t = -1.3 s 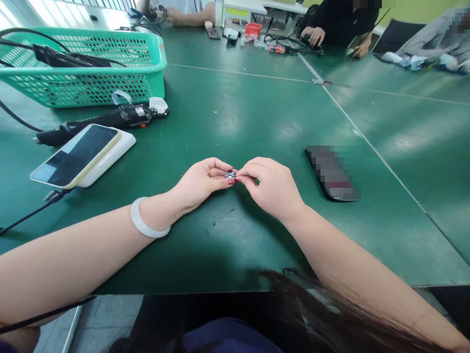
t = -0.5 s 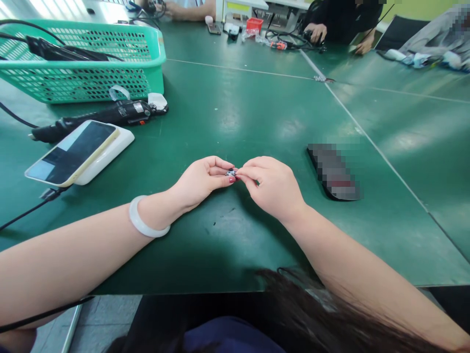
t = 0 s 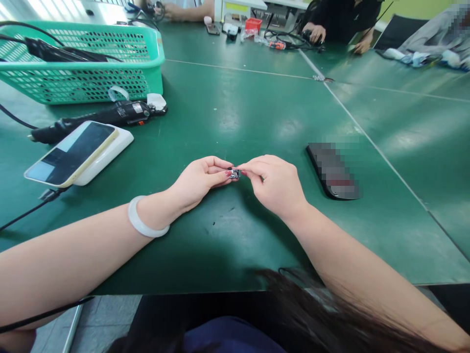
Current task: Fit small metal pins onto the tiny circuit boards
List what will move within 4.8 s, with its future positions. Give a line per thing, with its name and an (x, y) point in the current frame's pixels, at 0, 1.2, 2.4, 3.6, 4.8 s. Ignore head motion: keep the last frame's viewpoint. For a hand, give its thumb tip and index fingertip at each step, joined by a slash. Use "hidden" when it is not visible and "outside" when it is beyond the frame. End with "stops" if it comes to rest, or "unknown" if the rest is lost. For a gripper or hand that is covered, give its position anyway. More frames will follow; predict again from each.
left hand: (234, 172)/(232, 168) (236, 174)/(230, 165) (232, 182)/(232, 182) (234, 180)/(231, 159) unknown
right hand: (246, 169)/(235, 171) (237, 174)/(234, 173) (235, 181)/(233, 179) (236, 177)/(235, 175) (246, 162)/(245, 160)

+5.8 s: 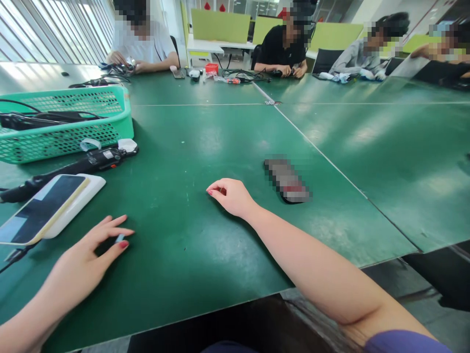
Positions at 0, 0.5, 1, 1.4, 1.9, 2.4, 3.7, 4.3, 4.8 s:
tiny blue-grey circuit board: (120, 238) (180, 190) (181, 189) (188, 193) (196, 198) (195, 197) (191, 194) (195, 200) (195, 201)
left hand: (140, 236)/(141, 231) (190, 187)/(192, 188) (187, 188)/(190, 186) (194, 194)/(196, 186) (204, 206)/(204, 189) (202, 204)/(203, 187) (193, 194)/(196, 187) (199, 199)/(199, 196) (201, 203)/(197, 201)
right hand: (211, 191)/(207, 195) (214, 194)/(207, 192) (208, 199)/(200, 197) (209, 188)/(206, 192) (199, 194)/(202, 201) (197, 195)/(198, 199) (205, 193)/(199, 196) (204, 198)/(193, 195) (204, 200)/(194, 193)

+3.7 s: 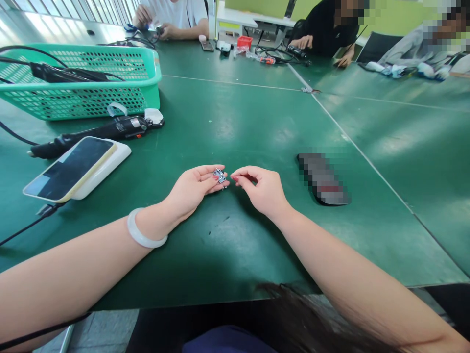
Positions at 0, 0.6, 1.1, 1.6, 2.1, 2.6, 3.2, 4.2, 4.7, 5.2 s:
tiny blue-grey circuit board: (220, 176) (224, 182) (225, 184) (226, 182) (216, 171) (220, 179) (229, 191) (217, 173) (215, 172) (220, 177)
small metal pin: hidden hidden hidden hidden (223, 187) (233, 187) (230, 185) hidden hidden hidden
left hand: (223, 175)/(225, 168) (229, 182)/(229, 178) (232, 187)/(227, 184) (224, 181)/(228, 180) (212, 171)/(215, 169) (220, 179)/(221, 174) (232, 187)/(233, 186) (217, 174)/(215, 167) (217, 173)/(216, 166) (226, 181)/(219, 174)
right hand: (236, 177)/(229, 178) (234, 182)/(223, 176) (236, 184)/(225, 175) (240, 178)/(228, 161) (224, 188)/(221, 187) (238, 180)/(236, 187) (236, 178)/(228, 188) (234, 185)/(229, 187) (224, 183)/(221, 186) (231, 177)/(230, 183)

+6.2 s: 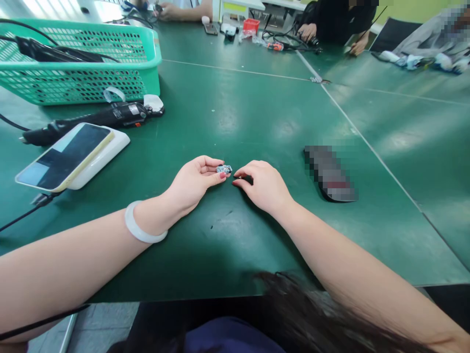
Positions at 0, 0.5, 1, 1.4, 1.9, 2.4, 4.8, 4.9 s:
tiny blue-grey circuit board: (224, 170) (226, 173) (229, 176) (229, 178) (230, 178) (230, 174) hidden hidden
left hand: (230, 174)/(223, 165) (232, 181)/(225, 169) (234, 184)/(228, 173) (235, 187)/(231, 174) (234, 187)/(231, 174) (233, 182)/(231, 167) unknown
right hand: (237, 179)/(236, 178) (245, 177)/(242, 179) (250, 173)/(246, 179) (241, 172)/(237, 180) (241, 173)/(235, 179) (236, 177)/(234, 173) (240, 172)/(235, 170) (240, 172)/(235, 170)

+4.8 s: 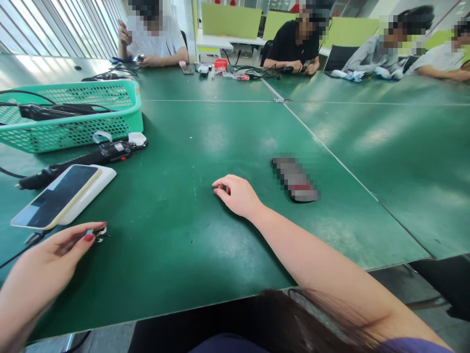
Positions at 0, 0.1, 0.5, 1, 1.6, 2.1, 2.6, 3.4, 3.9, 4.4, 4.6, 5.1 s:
tiny blue-grey circuit board: hidden hidden hidden (200, 186) (201, 186) (207, 192) (211, 190) (210, 191) (210, 190) (210, 191) (208, 190) (204, 187)
right hand: (216, 190)/(212, 188) (216, 190)/(212, 189) (219, 189)/(213, 188) (208, 198)/(206, 196) (221, 192)/(210, 193) (211, 190)/(215, 188) (212, 193)/(217, 194) (216, 188)/(210, 189) (217, 189)/(215, 191) (214, 191)/(214, 193) (214, 190)/(213, 192) (221, 192)/(219, 197)

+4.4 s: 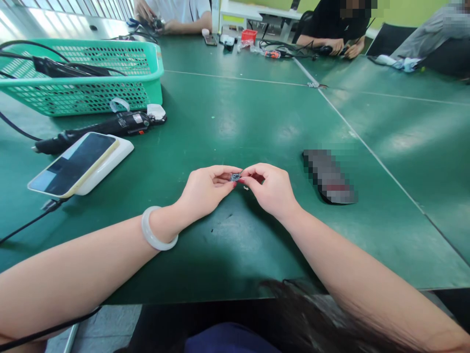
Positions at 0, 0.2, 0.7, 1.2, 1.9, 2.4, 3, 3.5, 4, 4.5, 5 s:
tiny blue-grey circuit board: (236, 176) (234, 175) (230, 172) (236, 178) (228, 168) (224, 165) (228, 170) (230, 173) (228, 172) (232, 177) (233, 178)
small metal pin: (246, 187) (246, 187) (244, 184) (238, 178) (242, 172) hidden hidden hidden hidden hidden hidden
left hand: (239, 182)/(242, 173) (240, 182)/(240, 171) (234, 178)/(234, 166) (240, 185)/(239, 175) (229, 170)/(227, 166) (224, 164)/(221, 162) (231, 170)/(225, 166) (241, 176)/(230, 172) (240, 175)/(229, 172) (240, 178)/(230, 174) (238, 179)/(231, 175)
right hand: (240, 177)/(240, 180) (240, 177)/(238, 178) (246, 180)/(243, 185) (239, 177)/(240, 180) (243, 171)/(240, 177) (235, 182)/(236, 184) (239, 176)/(236, 180) (238, 175)/(231, 176) (236, 178)/(227, 178) (242, 176)/(233, 166) (243, 177)/(232, 160)

